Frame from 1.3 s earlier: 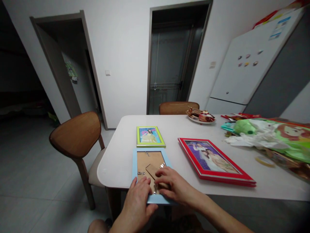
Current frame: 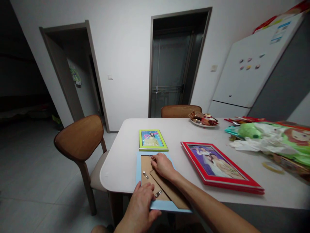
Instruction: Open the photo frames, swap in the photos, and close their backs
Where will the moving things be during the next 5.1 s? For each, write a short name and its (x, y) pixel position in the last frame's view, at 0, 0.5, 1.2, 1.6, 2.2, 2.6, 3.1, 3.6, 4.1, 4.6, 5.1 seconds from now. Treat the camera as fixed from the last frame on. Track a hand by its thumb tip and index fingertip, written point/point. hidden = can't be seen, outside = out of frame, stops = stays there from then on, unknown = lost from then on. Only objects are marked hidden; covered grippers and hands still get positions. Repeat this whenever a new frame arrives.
light blue photo frame: (157, 179) (159, 177) (161, 176) (161, 176) (165, 174) (165, 172) (169, 174) (166, 175) stops
brown backing board with stand: (157, 178) (159, 177) (159, 172) (136, 170) (129, 173) (125, 172) stops
pink portrait photo with cream back: hidden hidden hidden (163, 174) (164, 173) (162, 169) (142, 170) (148, 174) (150, 154) (171, 172) (167, 172)
left hand: (157, 215)/(157, 199) (158, 214)/(158, 199) (154, 191)/(151, 174) (127, 170)/(122, 162) (124, 173)/(122, 163) (174, 194)/(174, 172) (131, 179)/(130, 170) (140, 191)/(139, 180) (145, 173)/(146, 160) (153, 185)/(148, 170) (161, 200)/(163, 190)
right hand: (151, 161)/(151, 162) (155, 161)/(153, 155) (164, 177)/(160, 168) (164, 167)/(162, 159) (178, 166)/(176, 154) (173, 162)/(175, 148) (182, 167)/(180, 157) (171, 169)/(169, 160) (155, 159)/(156, 147) (177, 164)/(175, 151) (171, 164)/(170, 159)

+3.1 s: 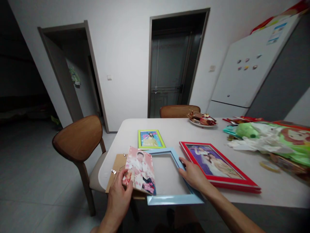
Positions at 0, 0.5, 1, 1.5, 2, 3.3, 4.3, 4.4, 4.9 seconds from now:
light blue photo frame: (168, 175) (165, 175) (165, 175) (165, 175) (165, 175) (165, 175) (163, 174) (164, 174) (161, 174)
brown backing board with stand: (121, 171) (121, 171) (121, 171) (121, 171) (121, 171) (163, 174) (163, 173) (164, 174) (162, 174)
pink portrait photo with cream back: (140, 170) (147, 174) (148, 155) (170, 172) (165, 172) hidden hidden hidden hidden
left hand: (130, 179)/(129, 170) (138, 191)/(138, 180) (144, 173)/(145, 161) (151, 185)/(147, 170) (159, 200)/(162, 190) (163, 197)/(163, 182) (162, 207)/(159, 193) (161, 206)/(159, 192) (159, 205)/(158, 187)
right hand: (181, 167)/(178, 157) (170, 169)/(168, 160) (154, 159)/(154, 147) (175, 165)/(173, 151) (170, 165)/(169, 159) (186, 192)/(174, 179) (175, 171)/(172, 170) (176, 171)/(173, 171) (167, 199)/(160, 194)

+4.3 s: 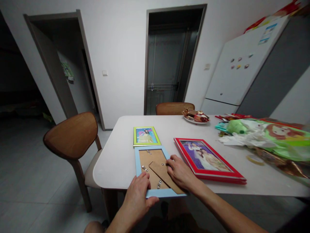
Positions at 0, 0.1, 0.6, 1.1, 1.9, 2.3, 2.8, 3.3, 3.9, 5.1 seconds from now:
light blue photo frame: (156, 169) (157, 169) (154, 169) (154, 170) (154, 170) (154, 170) (153, 171) (158, 162) (194, 144) (207, 155)
brown backing board with stand: (156, 168) (157, 169) (154, 169) (154, 169) (154, 169) (154, 169) (153, 170) (158, 162) hidden hidden
pink portrait photo with cream back: hidden hidden hidden hidden hidden hidden hidden hidden (194, 142) (207, 154)
left hand: (155, 201)/(153, 188) (154, 200)/(153, 186) (152, 199)/(152, 182) (151, 200)/(150, 182) (151, 199)/(150, 186) (151, 201)/(150, 182) (152, 202)/(149, 181) (155, 191)/(157, 179) (184, 150)/(172, 137) (147, 164)/(145, 154)
right hand: (169, 166)/(166, 165) (169, 166)/(167, 167) (160, 193)/(153, 189) (148, 172)/(144, 170) (148, 161)/(145, 161) (149, 151)/(151, 153) (149, 151)/(150, 152) (174, 152)/(170, 150) (209, 150)/(207, 141) (150, 151)/(148, 144)

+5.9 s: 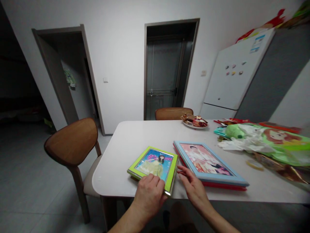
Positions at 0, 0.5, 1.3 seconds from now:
lime green photo frame: (155, 166) (147, 164) (149, 173)
left hand: (164, 193)/(163, 187) (137, 173)/(130, 160) (143, 202)/(144, 194)
right hand: (178, 173)/(175, 165) (152, 173)/(149, 164) (158, 184)/(148, 174)

